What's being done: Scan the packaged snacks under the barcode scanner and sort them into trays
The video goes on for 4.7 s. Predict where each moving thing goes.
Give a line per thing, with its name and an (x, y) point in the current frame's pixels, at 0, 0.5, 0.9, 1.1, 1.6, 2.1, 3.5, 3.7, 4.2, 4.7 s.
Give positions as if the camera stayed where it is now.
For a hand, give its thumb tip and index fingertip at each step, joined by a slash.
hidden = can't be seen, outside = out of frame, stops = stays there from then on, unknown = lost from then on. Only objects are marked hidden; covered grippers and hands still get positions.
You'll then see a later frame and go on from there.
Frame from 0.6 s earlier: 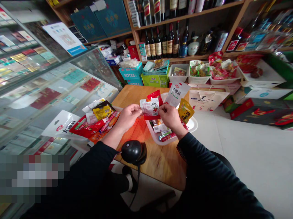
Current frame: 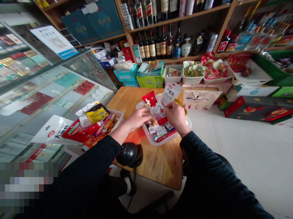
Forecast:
small orange snack packet: (108, 124) (108, 124) (108, 124) (108, 124) (108, 124) (106, 125) (98, 124) (99, 124) (104, 127) (102, 118)
left hand: (154, 117)/(154, 113) (144, 123)/(146, 120) (116, 136)/(118, 134) (100, 133)/(103, 132) (91, 133)/(91, 134) (90, 135)/(90, 134) (90, 135)/(96, 136) (89, 134)/(94, 132) (86, 133)/(90, 132) (85, 131)/(89, 129)
right hand: (168, 109)/(167, 109) (159, 111)/(158, 112) (144, 118)/(144, 119) (135, 124)/(137, 125) (111, 124)/(112, 125) (104, 122)/(106, 123) (92, 128)/(101, 124) (96, 128)/(102, 124) (95, 121)/(102, 116) (96, 128)/(104, 127)

